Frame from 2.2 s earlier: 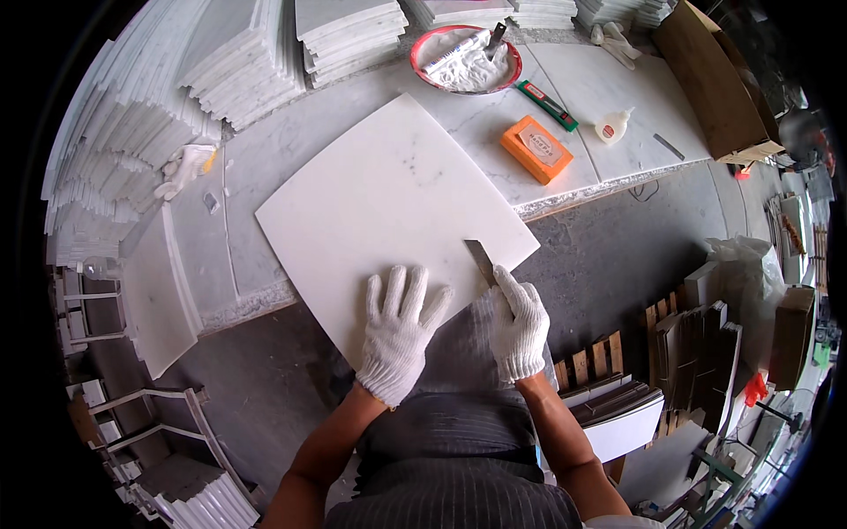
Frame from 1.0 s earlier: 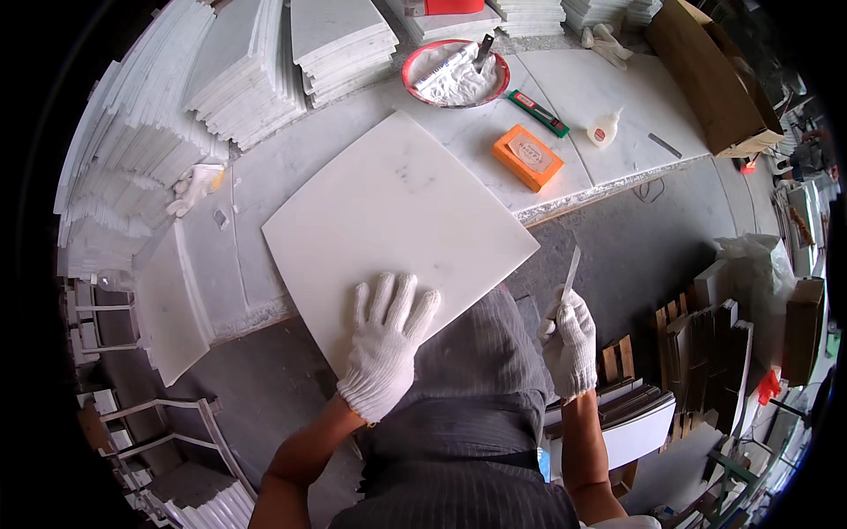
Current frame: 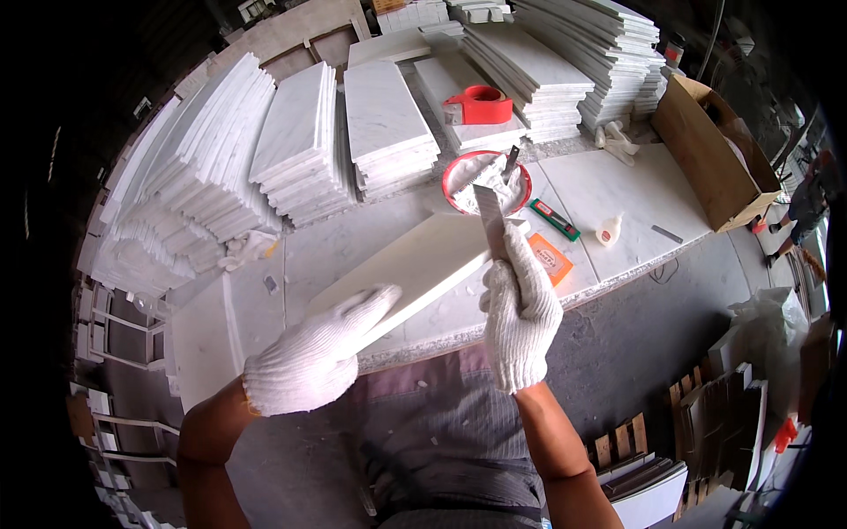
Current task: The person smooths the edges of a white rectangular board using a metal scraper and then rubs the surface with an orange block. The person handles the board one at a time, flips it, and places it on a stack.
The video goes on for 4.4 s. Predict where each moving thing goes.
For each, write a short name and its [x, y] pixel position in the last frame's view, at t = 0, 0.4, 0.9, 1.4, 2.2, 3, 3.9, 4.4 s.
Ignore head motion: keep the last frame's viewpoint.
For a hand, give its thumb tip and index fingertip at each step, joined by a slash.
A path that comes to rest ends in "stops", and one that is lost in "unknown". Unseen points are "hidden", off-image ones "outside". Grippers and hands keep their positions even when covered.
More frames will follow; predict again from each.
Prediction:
white square marble tile: [417, 268] [409, 269] [409, 268] [407, 266] [403, 259] [389, 244] [363, 227] [336, 204]
metal scraper blade: [492, 222] [505, 213] [453, 228] [489, 203] [457, 207] [453, 173] [457, 138] [441, 163]
left hand: [351, 352]/[388, 287] [347, 351]/[386, 287] [346, 342]/[383, 277] [340, 334]/[384, 274] [340, 327]/[381, 265] [324, 308]/[363, 244] [312, 287]/[346, 223] [295, 222]/[304, 178]
right hand: [501, 272]/[509, 231] [501, 266]/[518, 221] [467, 274]/[474, 234] [491, 256]/[501, 216] [472, 257]/[480, 214] [465, 219]/[469, 183] [468, 174]/[469, 150] [443, 194]/[440, 179]

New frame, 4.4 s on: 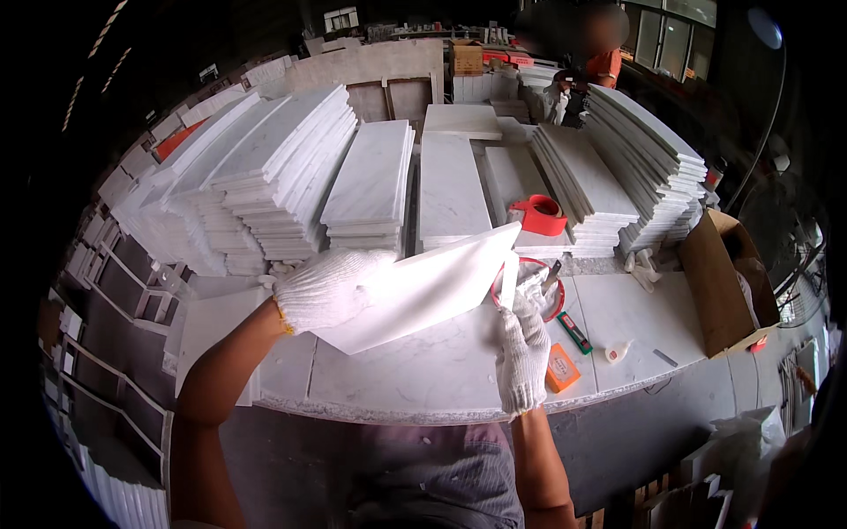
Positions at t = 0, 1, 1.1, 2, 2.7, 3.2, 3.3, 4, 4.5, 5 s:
white square marble tile: [413, 288] [400, 270] [399, 268] [400, 266] [400, 267] [401, 267] [401, 267] [400, 268] [400, 270] [400, 278]
metal scraper blade: [510, 282] [467, 221] [467, 219] [459, 227] [459, 229] [459, 229] [458, 229] [458, 229] [433, 238] [469, 229]
left hand: [374, 293]/[387, 253] [381, 262]/[354, 247] [381, 263]/[354, 247] [381, 259]/[353, 248] [382, 260]/[353, 249] [383, 261]/[356, 249] [382, 262]/[355, 249] [383, 264]/[355, 252] [384, 265]/[356, 254] [387, 272]/[360, 260]
right hand: [506, 310]/[503, 292] [452, 244]/[480, 217] [454, 242]/[482, 216] [444, 248]/[474, 224] [441, 249]/[470, 227] [441, 250]/[472, 227] [440, 250]/[470, 227] [446, 250]/[474, 226] [428, 261]/[451, 233] [457, 251]/[483, 230]

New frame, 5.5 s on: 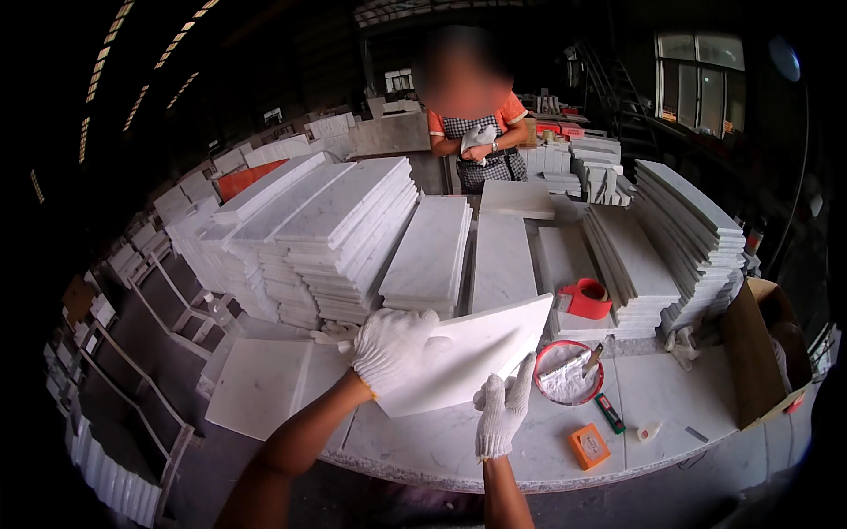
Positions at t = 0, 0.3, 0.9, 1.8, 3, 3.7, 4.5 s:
white square marble tile: [457, 354] [456, 358] [460, 363] [459, 366] [468, 375] [472, 400] [479, 408]
metal scraper blade: [517, 369] [521, 391] [524, 421] [529, 440] [579, 391] [569, 350] [568, 366]
left hand: [447, 344]/[421, 335] [452, 346]/[427, 337] [458, 355]/[435, 340] [461, 358]/[434, 347] [460, 379]/[436, 372] [471, 415]/[442, 408] [474, 427]/[445, 424]
right hand: [495, 380]/[530, 356] [503, 409]/[512, 390] [504, 436]/[500, 431] [516, 449]/[510, 451] [567, 420]/[588, 395] [570, 383]/[575, 361] [567, 399]/[577, 375]

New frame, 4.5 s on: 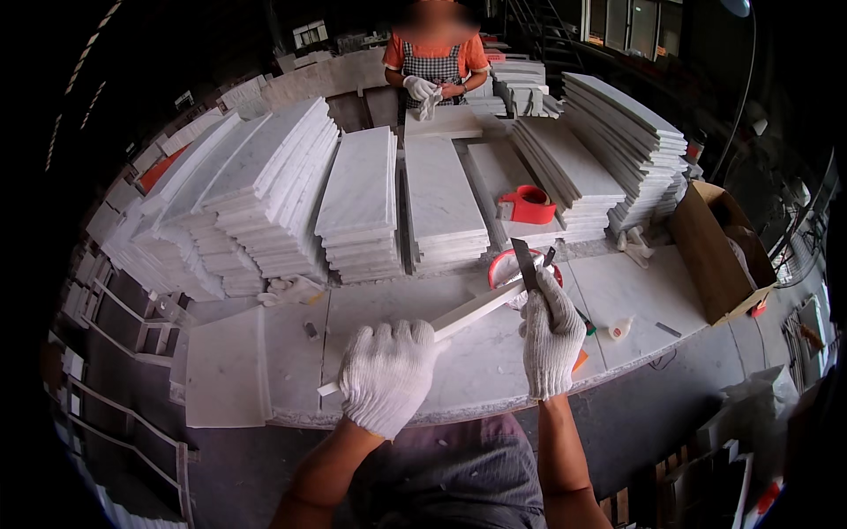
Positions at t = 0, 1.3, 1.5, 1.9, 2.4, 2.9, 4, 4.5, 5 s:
white square marble tile: [443, 325] [442, 333] [441, 336] [443, 338] [449, 338] [445, 340] [453, 344] stops
metal scraper blade: [525, 266] [527, 280] [548, 274] [551, 279] [532, 292] [513, 300] [552, 300] [537, 307] [549, 302]
left hand: [443, 347]/[413, 350] [447, 359]/[420, 359] [449, 365]/[422, 365] [446, 371]/[423, 372] [448, 370]/[421, 372] [446, 372]/[421, 374] [448, 385]/[426, 385] stops
right hand: [533, 300]/[537, 273] [535, 315]/[540, 286] [548, 309]/[554, 283] [552, 314]/[558, 289] [535, 328]/[543, 297] [523, 334]/[531, 305] [540, 338]/[550, 311] [531, 351]/[546, 316] [534, 348]/[548, 313]

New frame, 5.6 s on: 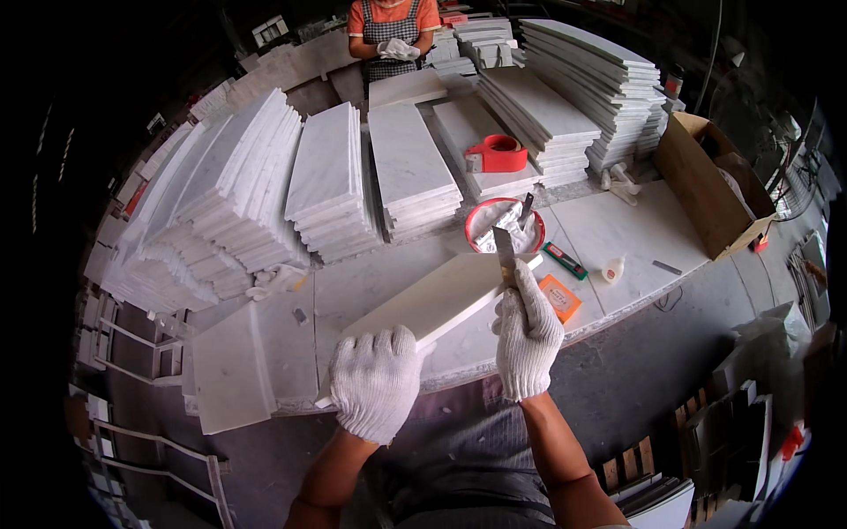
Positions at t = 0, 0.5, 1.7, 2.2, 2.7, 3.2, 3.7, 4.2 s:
white square marble tile: [430, 305] [430, 313] [440, 340] [439, 340] [442, 348] stops
metal scraper blade: [506, 257] [464, 309] [575, 380] [562, 384] [557, 388] [548, 386] [563, 386] [574, 379]
left hand: [425, 350]/[399, 352] [431, 361]/[407, 359] [472, 412]/[472, 384] [476, 421]/[474, 388] [508, 473]/[512, 461] [507, 475]/[505, 467] stops
right hand: [513, 299]/[522, 264] [489, 344]/[488, 313] [570, 388]/[562, 385] [558, 395]/[549, 390] [558, 404]/[552, 401] [550, 401]/[544, 397] [558, 393]/[547, 391] [569, 392]/[562, 391]

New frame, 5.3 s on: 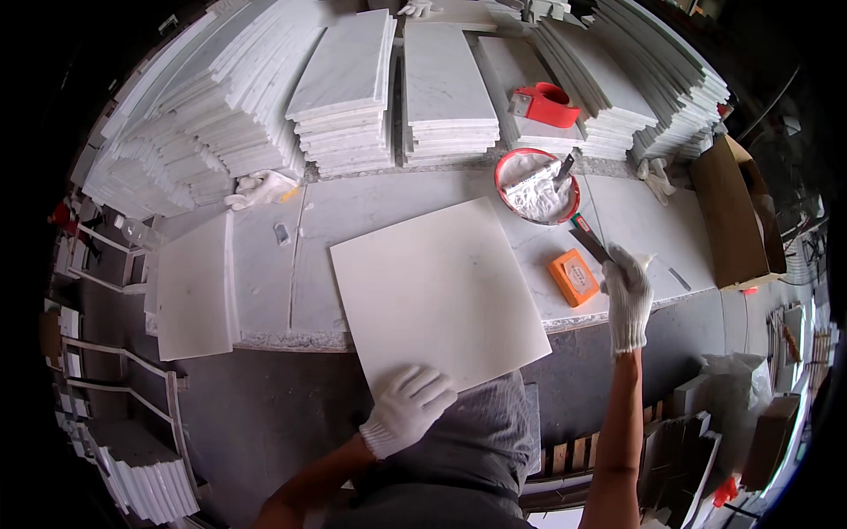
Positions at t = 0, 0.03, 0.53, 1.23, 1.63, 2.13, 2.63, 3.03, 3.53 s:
white square marble tile: [437, 298] [435, 297] [438, 300] [440, 304] [442, 318] stops
metal scraper blade: [592, 246] [586, 236] [560, 214] stops
orange block: [573, 276] [573, 276] [573, 276] [573, 276] [573, 276] [573, 276] [571, 272] [532, 375] [514, 389]
left hand: [444, 408]/[453, 395] [437, 408]/[445, 395] [363, 386]/[358, 375] [390, 384]/[394, 373] [408, 415]/[410, 406] [405, 413]/[408, 404] [403, 404]/[413, 393] [401, 398]/[418, 388] [409, 398]/[422, 385]
right hand: [612, 267]/[612, 251] [609, 257]/[609, 242] [575, 217]/[583, 197] [505, 362]/[496, 348] [521, 367]/[508, 354] [534, 358]/[530, 351] [571, 294]/[596, 261] [510, 388]/[560, 370] [495, 392]/[550, 372]

